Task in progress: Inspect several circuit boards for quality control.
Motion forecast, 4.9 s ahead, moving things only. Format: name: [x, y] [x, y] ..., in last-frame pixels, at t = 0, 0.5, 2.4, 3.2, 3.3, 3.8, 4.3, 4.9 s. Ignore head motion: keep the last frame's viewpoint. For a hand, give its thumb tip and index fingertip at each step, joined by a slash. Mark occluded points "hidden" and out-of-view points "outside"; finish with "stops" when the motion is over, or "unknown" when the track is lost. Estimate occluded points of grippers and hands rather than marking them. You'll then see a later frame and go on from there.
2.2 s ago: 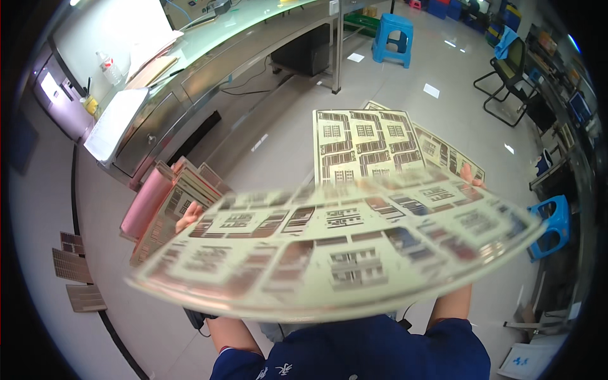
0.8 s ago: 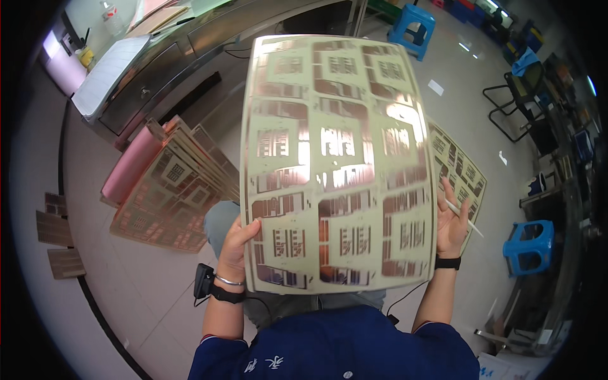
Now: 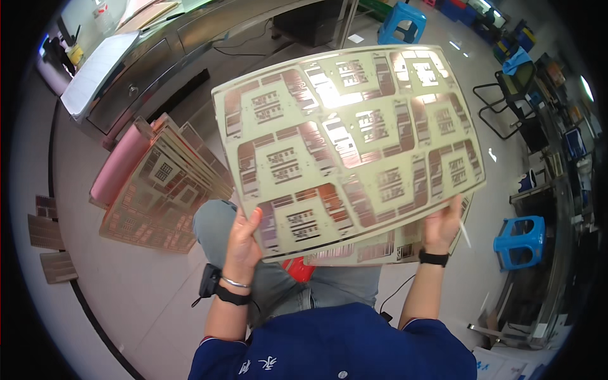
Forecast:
pale green circuit board with copper patterns: [361, 138] [327, 183] [340, 197] [330, 201] [331, 202] [330, 202] [351, 193] [365, 195]
white pen-shaped tool: [464, 233] [477, 236] hidden [484, 231] [486, 228] [484, 219] [497, 217] [492, 214]
left hand: [257, 210]/[257, 191] [195, 216]/[202, 210] [189, 220]/[201, 198] [204, 234]/[203, 215] [205, 234]/[203, 216] [204, 238]/[201, 220] [186, 230]/[194, 215] [202, 231]/[200, 215]
right hand: [456, 198]/[449, 182] [459, 204]/[447, 192] [469, 180]/[448, 165] [476, 193]/[475, 179] [478, 191]/[474, 176] [474, 199]/[465, 179] [485, 192]/[478, 175] [490, 172]/[465, 156]

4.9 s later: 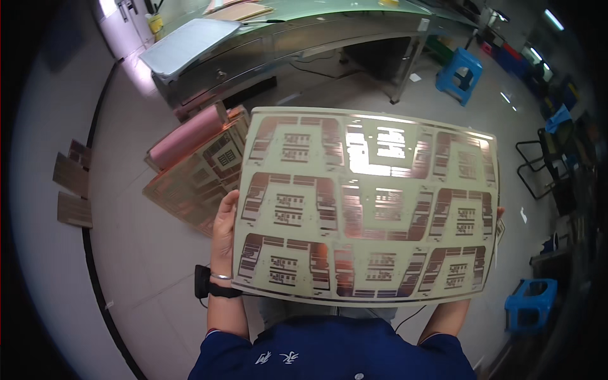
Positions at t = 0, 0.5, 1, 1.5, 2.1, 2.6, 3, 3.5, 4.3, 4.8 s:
pale green circuit board with copper patterns: [382, 207] [340, 198] [286, 190] [262, 248] [233, 190] stops
pale green circuit board with copper patterns: [428, 197] [428, 197] [428, 197] [428, 197] [437, 207] [426, 208] [422, 208] [450, 200] [440, 182] [406, 181]
white pen-shaped tool: [497, 247] [485, 216] [446, 241] [306, 265] [455, 256] [464, 291] [468, 290] [502, 278] [518, 272] [516, 263]
left hand: [235, 204]/[237, 191] [217, 221]/[213, 210] [215, 257]/[207, 254] [237, 251]/[239, 239] [265, 197]/[268, 189] [383, 219]/[377, 205] [384, 230]/[383, 222] [399, 207]/[402, 194] [368, 190]/[371, 183] [319, 174]/[323, 170]
right hand: [500, 206]/[478, 188] [479, 195]/[471, 180] [412, 209]/[405, 202] [298, 254]/[281, 250] [462, 236]/[462, 222] [475, 281]/[476, 278] [474, 276]/[475, 273] [494, 257]/[486, 249] [518, 242]/[518, 230] [513, 234]/[514, 224]

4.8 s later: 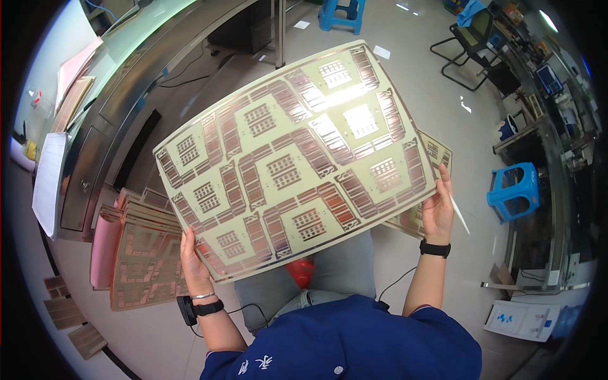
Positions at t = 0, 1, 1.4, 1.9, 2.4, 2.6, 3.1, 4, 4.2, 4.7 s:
pale green circuit board with copper patterns: [290, 169] [301, 176] [329, 190] [328, 194] [325, 193] [325, 194] [326, 195] [346, 195] [330, 201] [242, 252]
white pen-shaped tool: [459, 214] [470, 201] [468, 202] [466, 203] [464, 204] [474, 197] [470, 200] [477, 185] [478, 183] [467, 178]
left hand: [187, 228]/[193, 217] [160, 231]/[160, 220] [196, 216]/[196, 202] [199, 229]/[206, 214] [204, 231]/[207, 218] [202, 231]/[206, 219] [187, 236]/[188, 223] [187, 227]/[193, 210] [202, 237]/[208, 225] [153, 319]/[146, 306]
right hand: [442, 182]/[441, 165] [455, 168]/[450, 154] [459, 166]/[442, 147] [455, 165]/[430, 146] [460, 173]/[446, 155] [455, 173]/[444, 155] [450, 179]/[441, 164] [459, 143]/[436, 134] [455, 142]/[433, 133] [433, 151]/[421, 137]

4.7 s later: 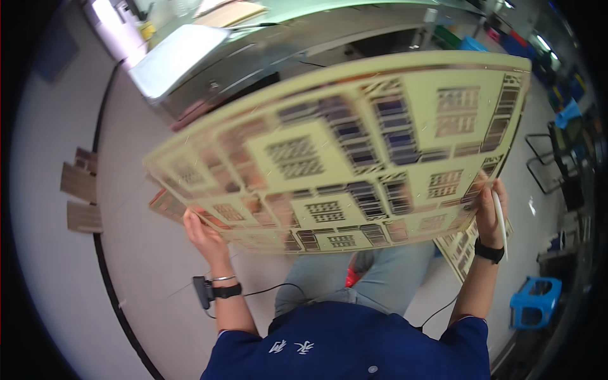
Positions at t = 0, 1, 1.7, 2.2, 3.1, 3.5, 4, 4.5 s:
pale green circuit board with copper patterns: [333, 180] [220, 205] [241, 188] stops
pale green circuit board with copper patterns: [461, 247] [461, 247] [460, 205] [475, 202] [471, 180] [440, 134] [459, 166] [464, 145]
white pen-shaped tool: [501, 223] [325, 254] [469, 281] [468, 279] [500, 286] [501, 268] [502, 244] [478, 253]
left hand: [191, 217]/[192, 205] [226, 221]/[234, 213] [366, 162]/[371, 156] [383, 170]/[383, 164] [302, 158]/[317, 145] [347, 186]/[353, 171] [342, 168]/[357, 164] [353, 192]/[362, 182]
right hand: [483, 191]/[478, 178] [318, 239]/[302, 227] [482, 276]/[489, 268] [481, 277]/[488, 268] [502, 252]/[495, 240] [479, 244]/[474, 228] [495, 213]/[482, 201] [473, 221]/[471, 209]

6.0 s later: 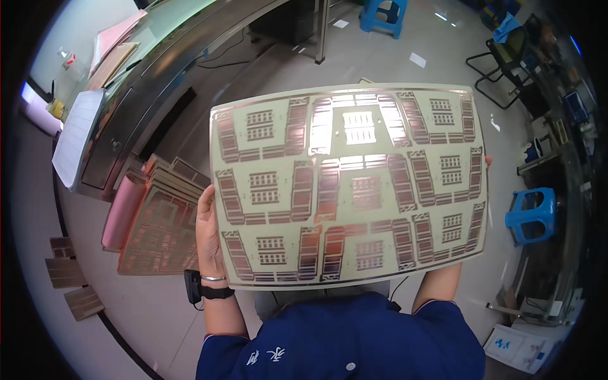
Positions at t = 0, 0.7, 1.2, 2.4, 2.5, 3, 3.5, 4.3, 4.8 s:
pale green circuit board with copper patterns: [361, 190] [447, 279] outside [216, 321] [208, 284] [183, 244] stops
pale green circuit board with copper patterns: [451, 157] [451, 157] [451, 157] [451, 157] [451, 157] [451, 157] [441, 156] [437, 171] [439, 161]
white pen-shaped tool: hidden [504, 206] [423, 224] [307, 311] [324, 297] [413, 243] [496, 225] [490, 242] [511, 251]
left hand: [217, 203]/[214, 188] [193, 255]/[181, 241] [202, 317]/[193, 316] [238, 276]/[239, 264] [229, 264]/[231, 252] [218, 252]/[222, 245] [274, 185]/[276, 173] [335, 170]/[335, 170] [330, 164]/[331, 161]
right hand: [466, 172]/[452, 151] [489, 190]/[473, 169] [373, 187]/[362, 181] [292, 299]/[269, 304] [309, 282]/[282, 284] [409, 217]/[398, 205] [492, 219]/[494, 217] [487, 230]/[483, 225] [507, 227]/[503, 216]

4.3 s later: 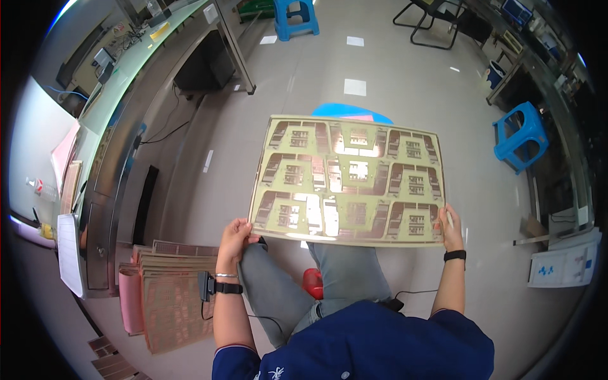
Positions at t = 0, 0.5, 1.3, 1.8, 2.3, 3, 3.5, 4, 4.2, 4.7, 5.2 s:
pale green circuit board with copper patterns: [356, 176] [348, 168] [300, 179] [318, 211] [323, 212] [292, 219] [292, 211] [288, 238] [285, 218] [283, 221] [265, 224]
white pen-shaped tool: [449, 218] [471, 225] [485, 203] hidden hidden [455, 186] [448, 181] hidden hidden hidden [441, 183]
left hand: [249, 222]/[252, 221] [244, 218]/[247, 213] [155, 242]/[154, 233] [191, 268]/[189, 246] [207, 268]/[206, 249] [190, 288]/[182, 272] [189, 287]/[185, 270] [169, 288]/[165, 285] [184, 285]/[181, 278] [194, 284]/[191, 276] [185, 299]/[178, 292]
right hand: [440, 209]/[437, 203] [455, 202]/[449, 190] [472, 169]/[467, 159] [431, 147]/[395, 143] [421, 157]/[402, 146] [424, 168]/[414, 156] [422, 161]/[414, 152] [421, 136]/[411, 114] [401, 156]/[370, 136] [395, 143]/[364, 134] [407, 170]/[397, 162]

